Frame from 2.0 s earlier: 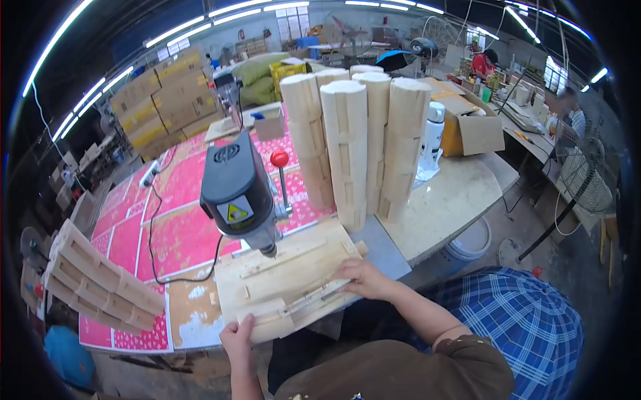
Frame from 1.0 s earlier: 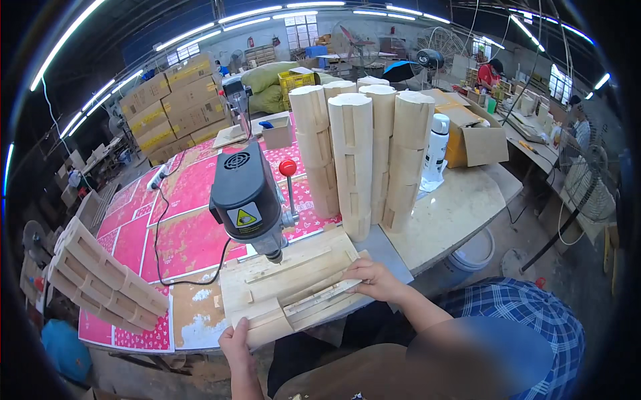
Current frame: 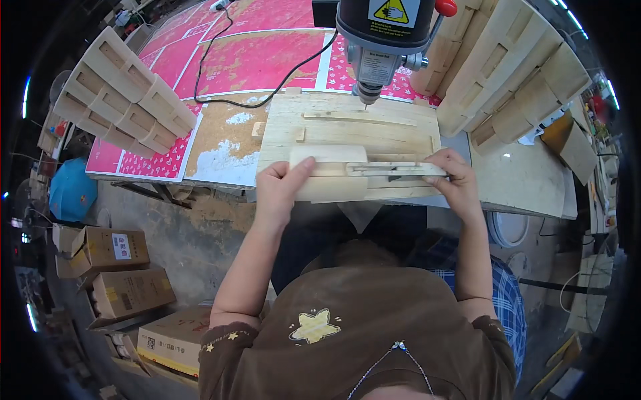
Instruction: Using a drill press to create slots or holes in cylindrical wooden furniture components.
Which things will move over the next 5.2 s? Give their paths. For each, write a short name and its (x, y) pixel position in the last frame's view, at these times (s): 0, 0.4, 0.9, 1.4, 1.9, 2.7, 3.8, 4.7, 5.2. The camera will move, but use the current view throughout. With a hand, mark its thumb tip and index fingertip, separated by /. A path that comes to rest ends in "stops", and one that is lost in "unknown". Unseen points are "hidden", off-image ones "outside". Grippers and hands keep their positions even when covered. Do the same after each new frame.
slotted wooden cylinder: (329, 173) (349, 154) (347, 122) (345, 123) (346, 124) (350, 123) (370, 126) (302, 140) (304, 158)
wooden drilling guide jig: (399, 175) (390, 157) (384, 124) (382, 125) (382, 125) (382, 125) (382, 125) (387, 145) (377, 158)
drill press lever with red knob: (442, 17) (442, 17) (442, 17) (443, 6) (429, 67) (426, 94) (423, 94) (442, 14) (442, 14)
left hand: (307, 159)/(309, 172) (340, 149)/(334, 159) (337, 152)/(327, 124) (332, 152)/(327, 131) (333, 153)/(328, 132) (335, 152)/(331, 130) (353, 152)/(347, 135) (294, 156)/(286, 145) (287, 142)/(287, 159)
right hand: (426, 180)/(424, 163) (408, 160)/(409, 143) (401, 132)/(402, 111) outside (441, 75)/(440, 70) (415, 114)/(415, 114) (414, 114)/(413, 114) (411, 149)/(418, 136) (405, 161)/(410, 146)

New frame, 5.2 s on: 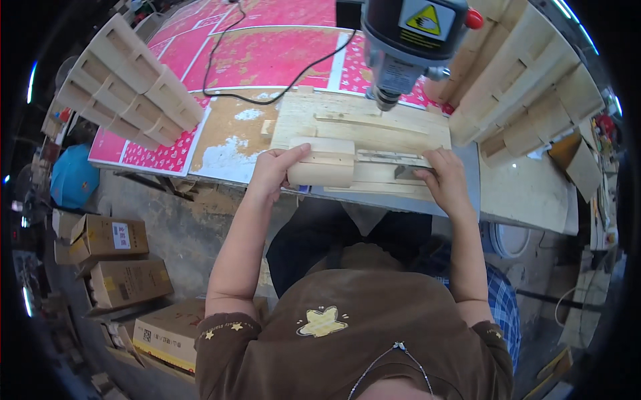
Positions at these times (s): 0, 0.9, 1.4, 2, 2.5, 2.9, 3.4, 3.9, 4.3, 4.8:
slotted wooden cylinder: (322, 163) (174, 124) (180, 130) stops
slotted wooden cylinder: (534, 36) (534, 36) (534, 36) (552, 80) (315, 144) (330, 164) (344, 170) (382, 131) (363, 133) (363, 132)
wooden drilling guide jig: (393, 167) (387, 167) (410, 160) (410, 160) (408, 160) (401, 163) (401, 172) (414, 138) (400, 135) (400, 135)
drill press lever with red knob: (471, 26) (471, 26) (471, 26) (471, 26) (471, 26) (471, 26) (471, 26) (471, 26) (471, 26) (474, 66)
left hand: (303, 143)/(301, 160) (193, 120)/(188, 118) (294, 151)/(290, 160) (366, 173)/(355, 142) (283, 133)/(287, 132) (307, 148)/(308, 162) (327, 145)/(324, 166) (363, 170)/(348, 134) (346, 157)/(341, 129) (344, 158)/(339, 136)
right hand: (420, 172)/(427, 157) (426, 174)/(432, 161) (576, 67)/(592, 70) (546, 101)/(590, 98) (431, 161)/(452, 141) (419, 165)/(430, 148) (422, 175)/(432, 157) (424, 145)/(435, 127) (418, 129)/(430, 109) (486, 40)/(481, 43)

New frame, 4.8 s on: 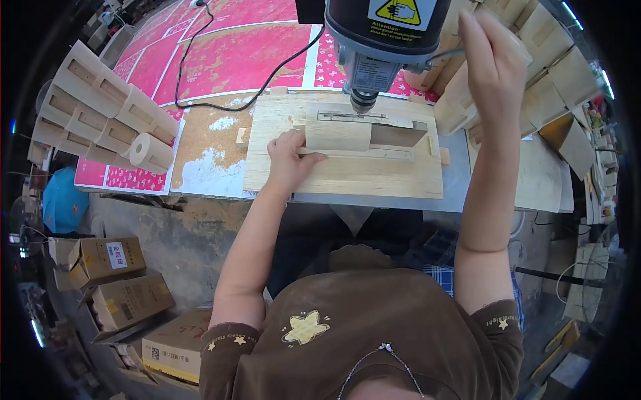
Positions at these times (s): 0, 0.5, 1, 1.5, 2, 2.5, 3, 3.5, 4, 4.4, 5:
slotted wooden cylinder: (339, 129) (340, 129) (364, 130) (365, 131) (366, 130) (320, 146) (304, 171) (363, 136) (341, 130) (339, 128) (355, 121)
wooden drilling guide jig: (377, 132) (377, 132) (377, 132) (377, 132) (377, 132) (382, 144) (378, 165) (401, 139) (388, 133) stops
drill press lever with red knob: (453, 52) (426, 101) (448, 23) (425, 101) (448, 26) (457, 9) (457, 9) (457, 9) (457, 9) (457, 15) (438, 92)
left hand: (321, 160)/(314, 137) (323, 158)/(316, 134) (343, 159)/(337, 130) (345, 158)/(338, 132) (350, 159)/(341, 132) (302, 169)/(295, 152) (284, 158)/(280, 178) (348, 169)/(330, 137) (324, 158)/(315, 132) (321, 157)/(309, 133) (340, 152)/(329, 118)
right hand: (465, 21)/(460, 25) (409, 127)/(409, 121) outside (410, 124)/(410, 120) outside (406, 148)/(413, 135) (408, 166)/(413, 148) (408, 142)/(414, 123) (448, 81)/(458, 67) (459, 1)/outside (428, 116)/(424, 108)

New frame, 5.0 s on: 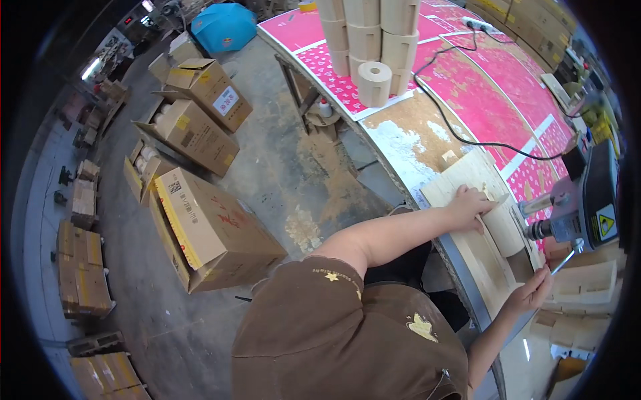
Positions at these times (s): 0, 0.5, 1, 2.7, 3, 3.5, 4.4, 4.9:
slotted wooden cylinder: (506, 228) (504, 239) (502, 241) (460, 206) (475, 234) (506, 238) (495, 224) (493, 225)
wooden drilling guide jig: (524, 259) (524, 259) (524, 259) (491, 266) (493, 269) (514, 262) (508, 252) (508, 252)
drill press lever with red knob: (561, 265) (612, 224) (557, 265) (608, 230) (608, 230) (608, 230) (595, 247) (552, 265)
left hand: (478, 234)/(496, 209) (479, 242)/(495, 217) (479, 242)/(494, 219) (463, 178)/(449, 190) (480, 203)/(463, 218) (481, 246)/(494, 215) (471, 229)/(481, 209) (470, 228)/(480, 210)
right hand: (543, 272)/(545, 265) (618, 213)/(611, 216) (541, 271)/(541, 270) (505, 284)/(517, 279) (504, 287)/(518, 281) (518, 268)/(532, 261) (613, 230)/(612, 233) (538, 272)/(542, 266)

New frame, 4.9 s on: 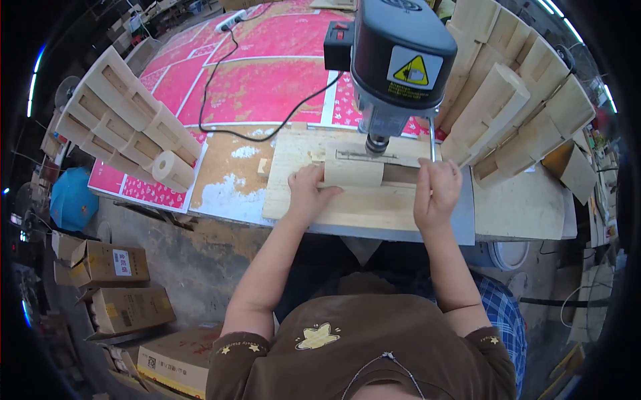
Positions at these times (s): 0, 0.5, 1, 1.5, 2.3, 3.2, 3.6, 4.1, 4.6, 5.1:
slotted wooden cylinder: (355, 169) (361, 168) (376, 170) (375, 170) (364, 172) (282, 200) (157, 153) (161, 150) (155, 154) (155, 154)
slotted wooden cylinder: (500, 94) (500, 94) (500, 94) (500, 94) (500, 94) (500, 94) (500, 94) (500, 94) (500, 94) (504, 120)
wooden drilling guide jig: (389, 170) (389, 170) (389, 170) (389, 170) (400, 174) (378, 200) (379, 198) (384, 199) (402, 196) (402, 196)
drill press lever with red knob: (433, 145) (451, 98) (443, 126) (430, 144) (460, 61) stops
left hand: (338, 192)/(331, 172) (344, 193)/(336, 172) (358, 193)/(350, 170) (359, 193)/(350, 169) (345, 188)/(338, 175) (266, 184)/(263, 193) (165, 155)/(149, 148) (162, 136)/(152, 136) (301, 192)/(292, 200) (362, 214)/(356, 190)
right hand: (422, 169)/(420, 161) (459, 68)/(459, 81) (454, 134)/(450, 144) (420, 168)/(418, 162) (415, 179)/(421, 163) (408, 198)/(412, 183) (412, 197)/(418, 182) (413, 200)/(419, 185) (493, 120)/(520, 105) (504, 132)/(531, 123)

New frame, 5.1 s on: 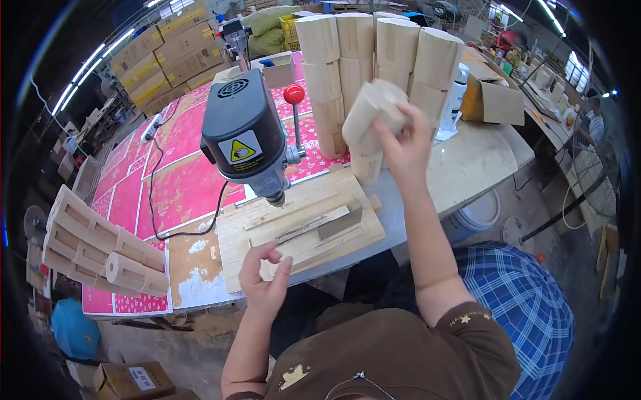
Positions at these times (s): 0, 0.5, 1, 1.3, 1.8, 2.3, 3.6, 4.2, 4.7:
slotted wooden cylinder: (374, 117) (289, 237) (248, 264) (269, 263) (296, 232) (284, 221) (284, 221) (298, 216) (300, 215)
wooden drilling guide jig: (314, 230) (314, 230) (313, 233) (316, 234) (324, 220) (308, 210) (291, 216) stops
drill press lever with red knob: (294, 104) (294, 104) (294, 104) (294, 104) (294, 104) (294, 104) (321, 174) (301, 118) (318, 176)
left hand: (288, 261)/(274, 245) (279, 257)/(230, 235) (228, 258)/(214, 254) (246, 256)/(237, 255) (283, 247)/(270, 238) (282, 248)/(267, 231) (279, 250)/(266, 233) (294, 244)/(280, 226) (294, 241)/(283, 229)
right hand: (377, 127)/(398, 102) (308, 256)/(318, 205) (337, 222)/(337, 206) (339, 222)/(338, 206) (336, 218)/(335, 199) (319, 209)/(321, 191) (320, 198)/(315, 195) (282, 80)/(292, 90) (318, 201)/(317, 198)

